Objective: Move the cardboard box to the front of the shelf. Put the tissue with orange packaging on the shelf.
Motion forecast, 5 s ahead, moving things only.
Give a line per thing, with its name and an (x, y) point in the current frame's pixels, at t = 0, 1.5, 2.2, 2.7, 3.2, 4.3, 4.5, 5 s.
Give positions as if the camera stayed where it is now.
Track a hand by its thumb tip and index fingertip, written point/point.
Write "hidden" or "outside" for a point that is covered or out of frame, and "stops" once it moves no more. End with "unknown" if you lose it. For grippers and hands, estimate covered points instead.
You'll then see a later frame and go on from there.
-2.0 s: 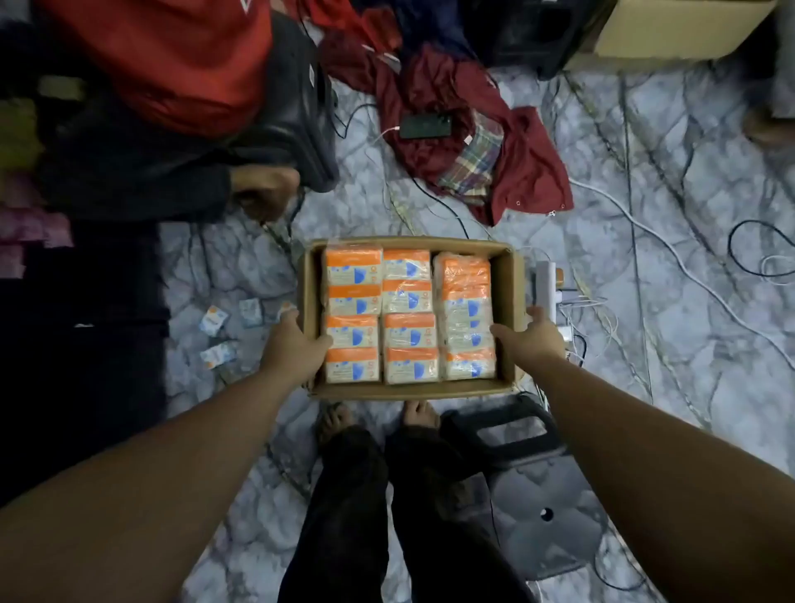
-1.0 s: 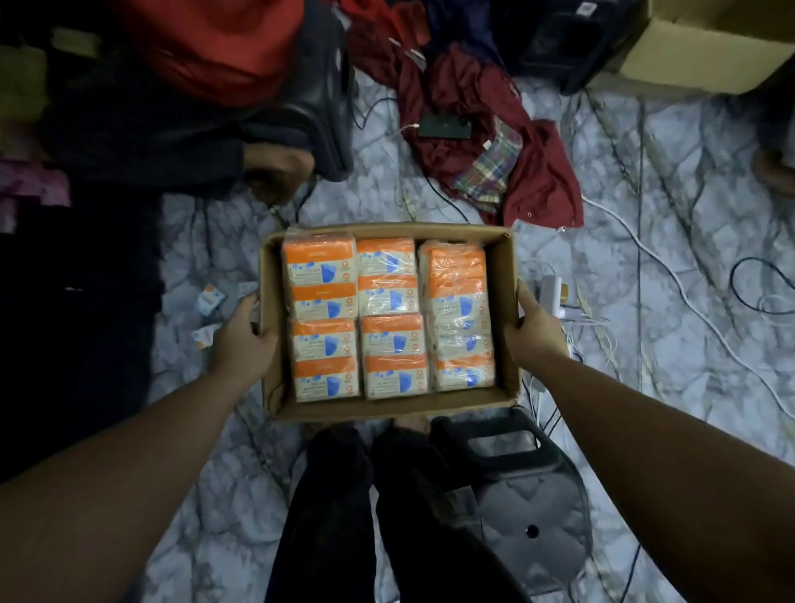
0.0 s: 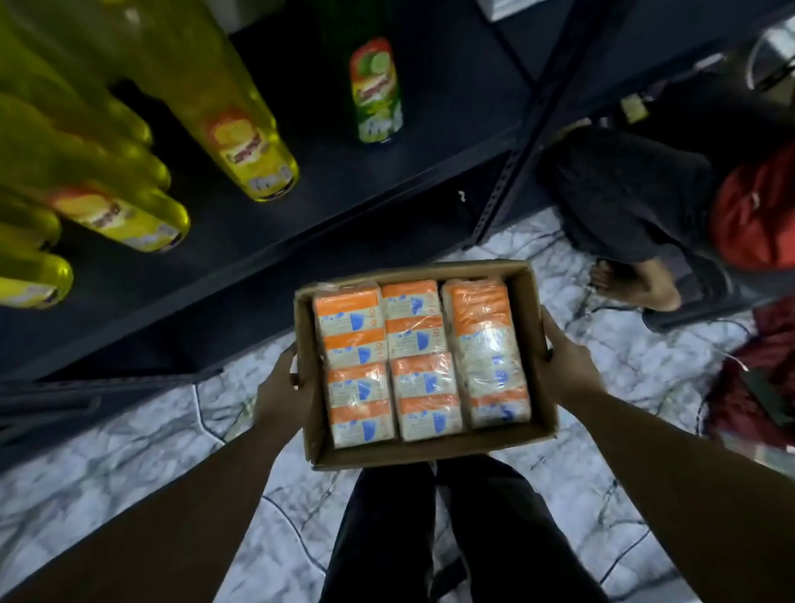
open cardboard box: (425, 364) (392, 371) (392, 371) (392, 371) (392, 371) hidden hidden hidden
orange and white tissue multipack: (354, 366) (320, 385) (329, 381) (296, 373) outside hidden hidden hidden
orange and white tissue multipack: (487, 353) (411, 340) (413, 343) (384, 331) (291, 87) hidden hidden hidden
orange and white tissue multipack: (420, 359) (386, 368) (386, 368) (386, 368) (386, 368) hidden hidden hidden
left hand: (313, 368)/(301, 341) (328, 384)/(295, 384) (328, 371)/(299, 373) (289, 369)/(266, 352) outside unknown
right hand: (539, 347)/(541, 303) (400, 337)/(414, 314) (395, 333)/(419, 312) (374, 326)/(387, 278) (310, 37)/outside unknown

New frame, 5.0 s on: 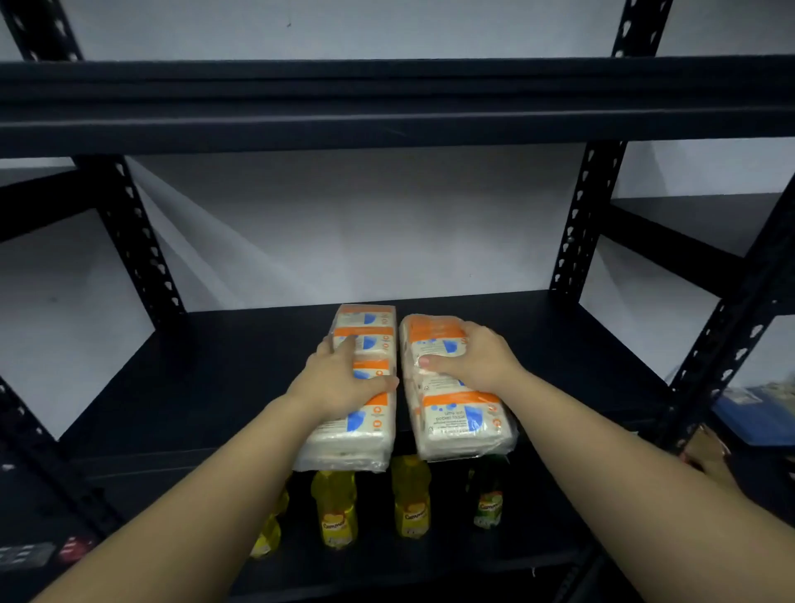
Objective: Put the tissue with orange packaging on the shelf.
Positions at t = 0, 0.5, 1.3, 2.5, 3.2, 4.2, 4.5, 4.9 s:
orange and white tissue multipack: (356, 383) (361, 379) (357, 376) (299, 371) (277, 377) stops
orange and white tissue multipack: (452, 383) (475, 370) (500, 358) (410, 301) stops
left hand: (399, 375)/(359, 334) (410, 364)/(385, 323) (420, 365)/(386, 317) (320, 391)/(310, 330) (259, 408)/(261, 344) (206, 405)/(205, 359) (191, 418)/(188, 368) (187, 412)/(194, 376)
right hand: (420, 360)/(441, 333) (444, 366)/(468, 329) (512, 381)/(529, 334) (355, 348)/(359, 312) (299, 399)/(292, 334) (330, 387)/(337, 339) (334, 393)/(349, 342) (350, 390)/(364, 351)

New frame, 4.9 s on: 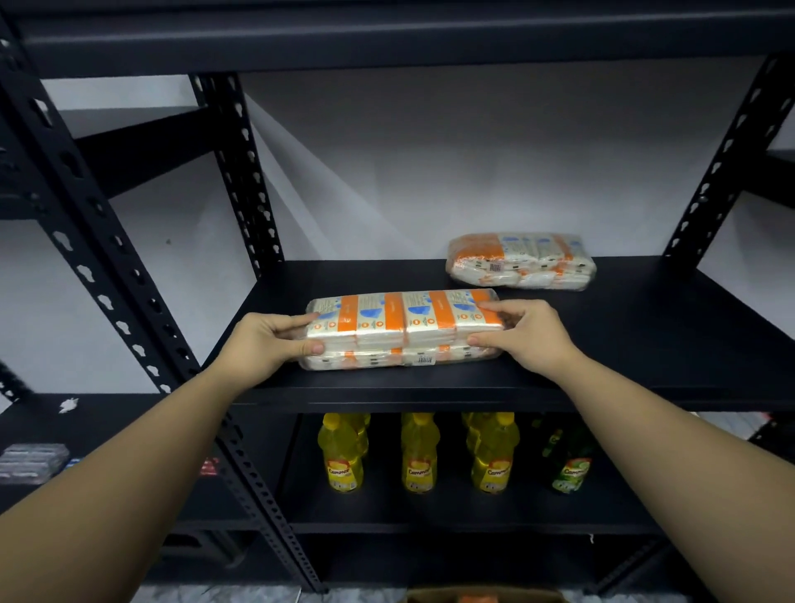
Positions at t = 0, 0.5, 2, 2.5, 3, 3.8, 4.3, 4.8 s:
orange and white tissue multipack: (402, 328) (560, 321) (707, 314) (688, 298) (694, 287) (707, 282) (725, 287) (725, 287)
left hand: (320, 352)/(319, 319) (484, 326)/(484, 296) (619, 309)/(602, 286) (617, 318)/(607, 300) (617, 317)/(607, 300) (618, 319)/(610, 302) (631, 358)/(624, 333) (565, 508)/(562, 476)
right hand: (473, 343)/(481, 305) (646, 351)/(662, 314) (762, 374)/(767, 311) (723, 339)/(733, 293) (731, 325)/(743, 283) (733, 314)/(747, 276) (694, 354)/(703, 316) (615, 514)/(622, 480)

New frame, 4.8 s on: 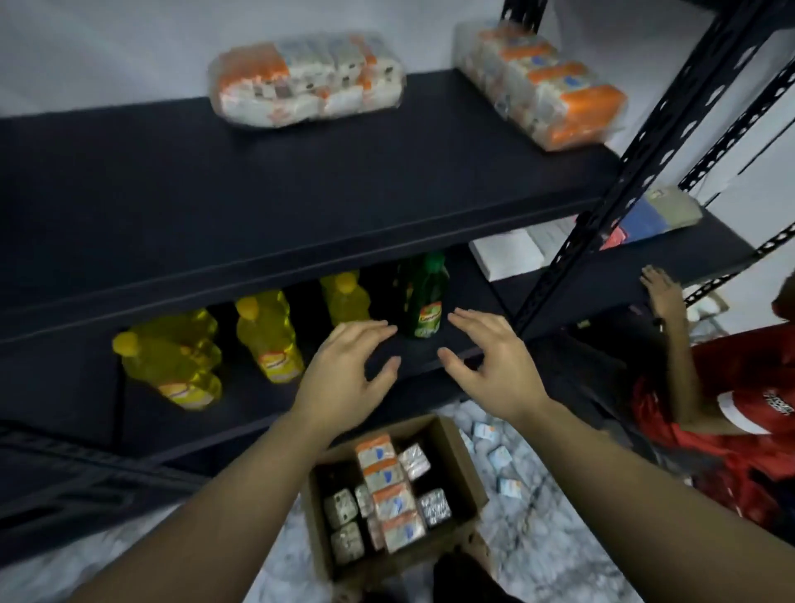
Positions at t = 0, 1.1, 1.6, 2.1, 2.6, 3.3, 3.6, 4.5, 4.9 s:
orange and white tissue multipack: (390, 492) (384, 493) (366, 511) (355, 529) (388, 491) (451, 393) (482, 330) (359, 159) (344, 148)
left hand: (395, 360)/(392, 330) (389, 497)/(378, 496) (364, 505)/(362, 505) (351, 524)/(353, 524) (395, 512)/(371, 495) (384, 384)/(374, 361) (412, 297)/(382, 252) (291, 218)/(252, 116) (275, 214)/(242, 136)
right hand: (442, 350)/(449, 316) (401, 509)/(401, 497) (389, 504)/(385, 504) (414, 519)/(411, 519) (394, 476)/(400, 456) (435, 391)/(465, 328) (451, 333)/(470, 245) (342, 193)/(298, 129) (403, 203)/(389, 121)

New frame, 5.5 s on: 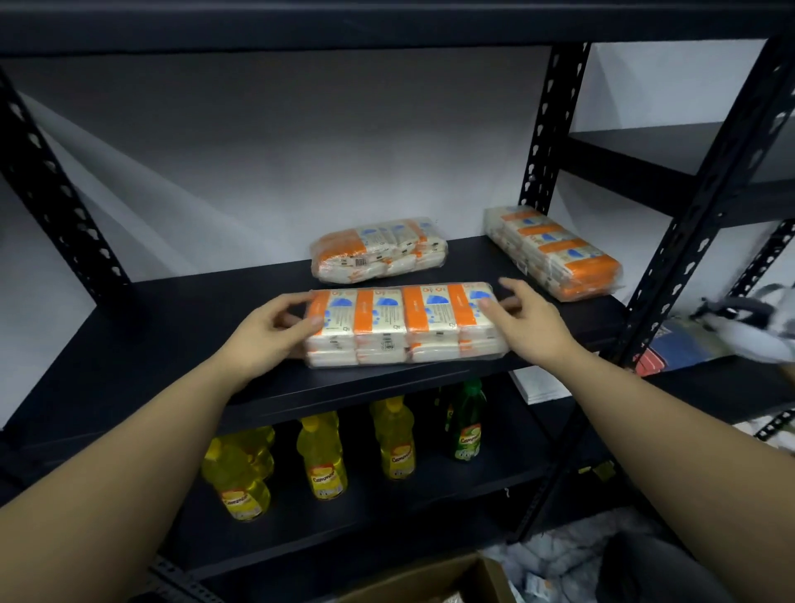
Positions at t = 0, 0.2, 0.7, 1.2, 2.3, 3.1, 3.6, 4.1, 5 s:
orange and white tissue multipack: (379, 250) (379, 250) (379, 250) (379, 250) (379, 250) (379, 250) (379, 250) (384, 248) (447, 275)
orange and white tissue multipack: (404, 324) (402, 324) (395, 330) (408, 325) (576, 211) (570, 210) (573, 207) (564, 216) (564, 216)
left hand: (322, 320)/(320, 299) (320, 319)/(317, 326) (313, 333)/(318, 309) (322, 332)/(325, 315) (494, 189)/(497, 182) (504, 190)/(502, 197) (501, 207)/(492, 203) (414, 257)/(396, 225) (416, 293)/(398, 246)
right hand: (483, 298)/(492, 286) (480, 304)/(489, 313) (478, 340)/(479, 310) (504, 340)/(506, 314) (610, 247)/(619, 240) (586, 249)/(601, 229) (586, 245)/(608, 228) (524, 277)/(541, 267) (487, 312)/(502, 257)

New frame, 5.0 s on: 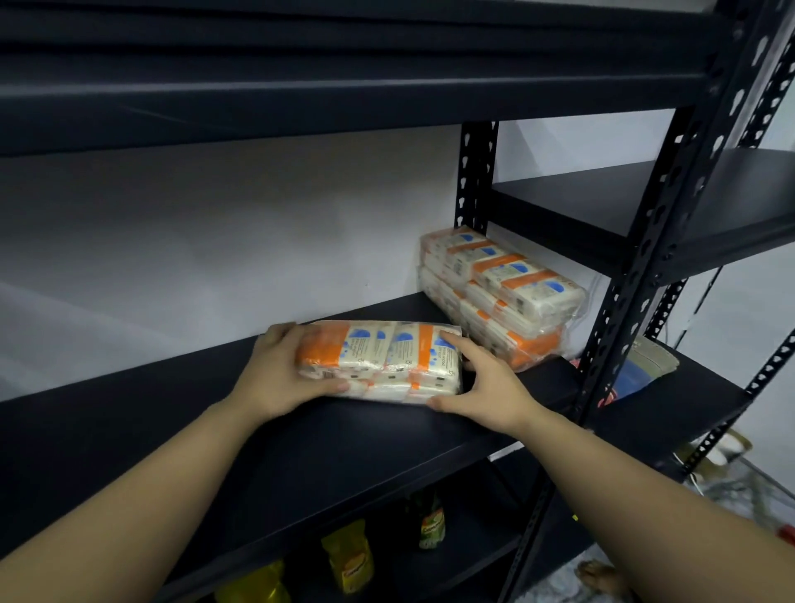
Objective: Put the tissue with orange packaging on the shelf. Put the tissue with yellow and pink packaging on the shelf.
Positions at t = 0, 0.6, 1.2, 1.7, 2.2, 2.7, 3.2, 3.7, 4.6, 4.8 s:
orange and white tissue multipack: (379, 361) (412, 298) (504, 232) (504, 236) (503, 237) (499, 240) (499, 240) (499, 240) hidden hidden
left hand: (344, 388)/(319, 327) (364, 322)/(326, 286) (449, 242)/(431, 220) (448, 240)/(441, 214) (448, 241)/(428, 220) (445, 316)/(432, 296) (390, 449)/(375, 418) (339, 558)/(325, 509) outside outside
right hand: (429, 404)/(440, 331) (465, 336)/(486, 273) (518, 276)/(554, 227) (519, 274)/(551, 230) (517, 279)/(548, 233) (521, 327)/(548, 279) (452, 433)/(464, 391) (409, 524)/(410, 485) outside outside

